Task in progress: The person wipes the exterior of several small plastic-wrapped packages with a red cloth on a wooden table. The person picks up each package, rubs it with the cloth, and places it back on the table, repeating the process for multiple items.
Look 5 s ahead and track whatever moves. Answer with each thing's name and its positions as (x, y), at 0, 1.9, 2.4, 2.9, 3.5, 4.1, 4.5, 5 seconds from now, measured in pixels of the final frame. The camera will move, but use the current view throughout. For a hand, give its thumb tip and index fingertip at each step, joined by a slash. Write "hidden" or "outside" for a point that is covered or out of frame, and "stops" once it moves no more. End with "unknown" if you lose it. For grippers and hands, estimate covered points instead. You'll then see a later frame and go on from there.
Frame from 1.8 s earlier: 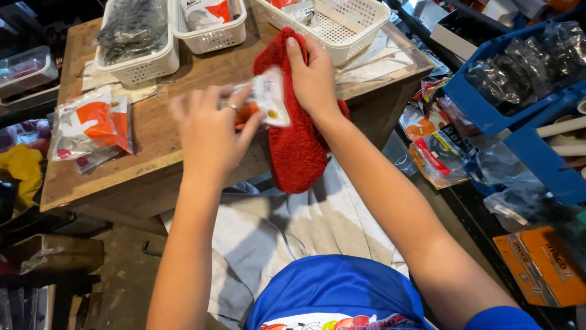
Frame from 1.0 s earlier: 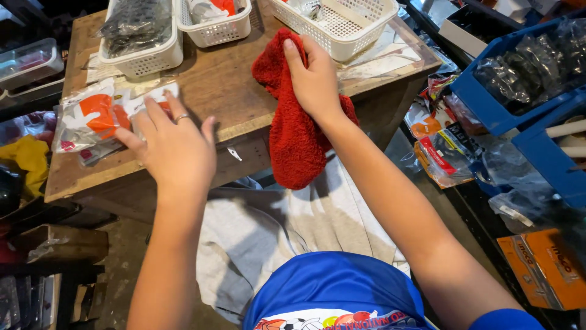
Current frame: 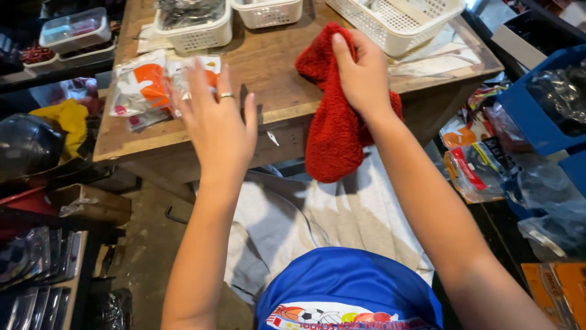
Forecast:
red cloth: (335, 110) (343, 116) (348, 117) (341, 117) (281, 99) (297, 110) (309, 92) (353, 82)
orange and white plastic package: hidden hidden hidden hidden (310, 58) (295, 65) (286, 69) (297, 69)
left hand: (251, 94)/(224, 66) (326, 93)/(314, 59) (333, 96)/(318, 62) (325, 95)/(312, 63) (253, 48)/(233, 17) (277, 38)/(264, 21) (267, 34)/(257, 24) (289, 62)/(268, 38)

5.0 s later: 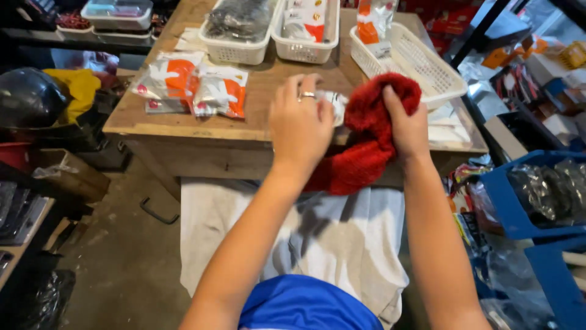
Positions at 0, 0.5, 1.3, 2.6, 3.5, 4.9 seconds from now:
red cloth: (369, 133) (364, 141) (374, 122) (393, 145) (388, 156) (350, 144)
orange and white plastic package: (328, 108) (312, 101) (306, 115) (307, 106) (310, 106) (299, 91)
left hand: (322, 100)/(311, 75) (312, 92)/(307, 73) (303, 107)/(298, 54) (309, 118)/(299, 59) (306, 118)/(306, 67) (298, 107)/(300, 63)
right hand: (386, 95)/(387, 90) (387, 92)/(381, 89) (320, 114)/(309, 98) (333, 111)/(324, 97) (342, 127)/(337, 117) (326, 86)/(330, 87)

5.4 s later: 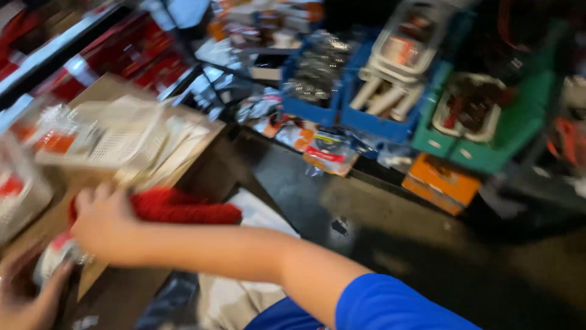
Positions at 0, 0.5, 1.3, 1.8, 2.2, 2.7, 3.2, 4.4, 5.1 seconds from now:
red cloth: (165, 207) (153, 228) (306, 151) (303, 183) (303, 164) (303, 189) (279, 190) (291, 177) (289, 178)
orange and white plastic package: (59, 258) (125, 211) (231, 135) (237, 138) (237, 138) (239, 142) (228, 139) stops
right hand: (84, 225)/(98, 206) (69, 255)/(74, 243) (258, 121)/(265, 121) (270, 139)/(265, 135) (268, 116)/(260, 115) (292, 148)/(273, 143) (252, 144)/(255, 136) (271, 124)/(271, 116) (272, 128)/(272, 119)

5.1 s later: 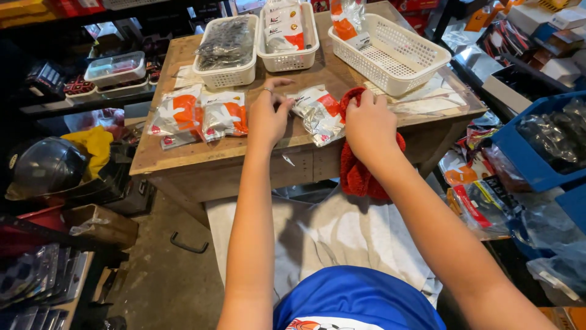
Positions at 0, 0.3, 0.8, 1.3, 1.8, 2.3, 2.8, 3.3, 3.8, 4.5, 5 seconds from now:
red cloth: (359, 160) (359, 163) (363, 147) (366, 156) (373, 167) (382, 154) (360, 165) (373, 170) (361, 158) (358, 161) (357, 154)
orange and white plastic package: (318, 114) (315, 112) (316, 109) (320, 113) (321, 110) (323, 111) (316, 112) (319, 113) (286, 117) (314, 105) (312, 110)
left hand: (291, 103)/(290, 83) (290, 96)/(284, 84) (322, 115)/(312, 76) (322, 118)/(316, 84) (320, 117)/(314, 82) (313, 113)/(302, 75) (321, 124)/(314, 82) (318, 126)/(317, 83) (320, 107)/(304, 74) (308, 123)/(302, 74) (312, 128)/(309, 80)
right hand: (355, 111)/(355, 103) (353, 118)/(347, 106) (334, 87)/(327, 80) (343, 106)/(336, 103) (352, 117)/(342, 113) (365, 98)/(366, 79) (327, 120)/(333, 105) (354, 127)/(349, 121) (328, 95)/(325, 90) (344, 110)/(339, 106) (336, 89)/(332, 88)

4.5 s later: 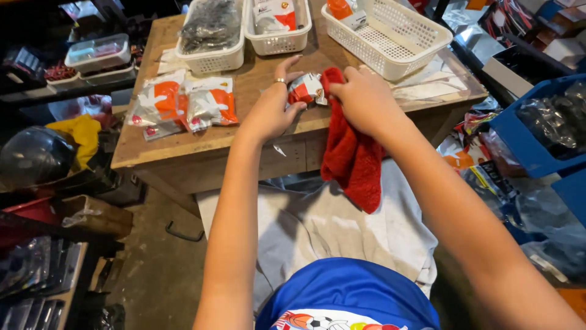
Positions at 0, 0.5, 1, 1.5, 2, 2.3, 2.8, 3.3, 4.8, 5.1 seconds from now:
red cloth: (353, 148) (351, 142) (352, 152) (360, 163) (346, 144) (347, 150) (354, 146) (348, 148) (358, 125) (364, 129)
left hand: (300, 109)/(294, 57) (304, 114)/(300, 62) (307, 116)/(303, 79) (305, 112)/(300, 72) (297, 112)/(272, 43) (298, 93)/(295, 77) (306, 108)/(308, 78) (312, 115)/(312, 81) (297, 103)/(298, 71) (297, 106)/(301, 75)
right hand: (338, 95)/(333, 90) (329, 73)/(325, 71) (334, 88)/(337, 89) (353, 111)/(340, 108) (315, 81)/(315, 84) (333, 92)/(337, 94) (332, 68)/(324, 59) (322, 126)/(333, 104) (310, 84)/(313, 65) (324, 113)/(329, 92)

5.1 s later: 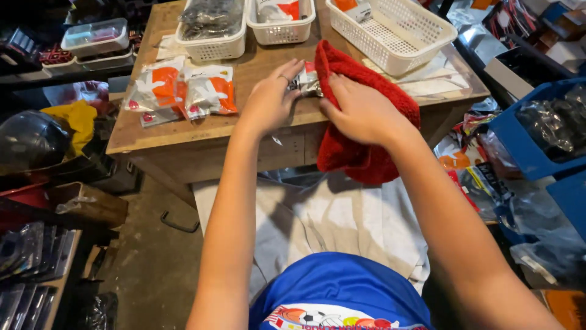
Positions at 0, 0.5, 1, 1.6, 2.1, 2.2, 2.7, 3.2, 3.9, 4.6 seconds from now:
red cloth: (364, 119) (372, 112) (377, 121) (375, 121) (378, 123) (378, 123) (380, 124) (350, 108) (363, 117) (357, 121)
orange and white plastic package: (308, 80) (311, 76) (321, 80) (319, 86) (317, 89) (315, 91) (304, 78) (284, 88) (288, 92) (287, 92)
left hand: (296, 94)/(301, 62) (292, 89)/(297, 57) (328, 120)/(318, 71) (328, 133)/(321, 79) (325, 135)/(321, 76) (325, 136)/(322, 78) (282, 65)/(289, 60) (296, 86)/(289, 61) (294, 81)/(286, 67) (291, 83)/(278, 80)
right hand: (324, 102)/(329, 81) (337, 109)/(341, 77) (358, 112)/(358, 100) (361, 110)/(359, 101) (360, 111)/(359, 102) (361, 111)/(360, 102) (381, 111)/(377, 95) (307, 68)/(298, 57) (298, 72)/(310, 62) (303, 84)/(304, 62)

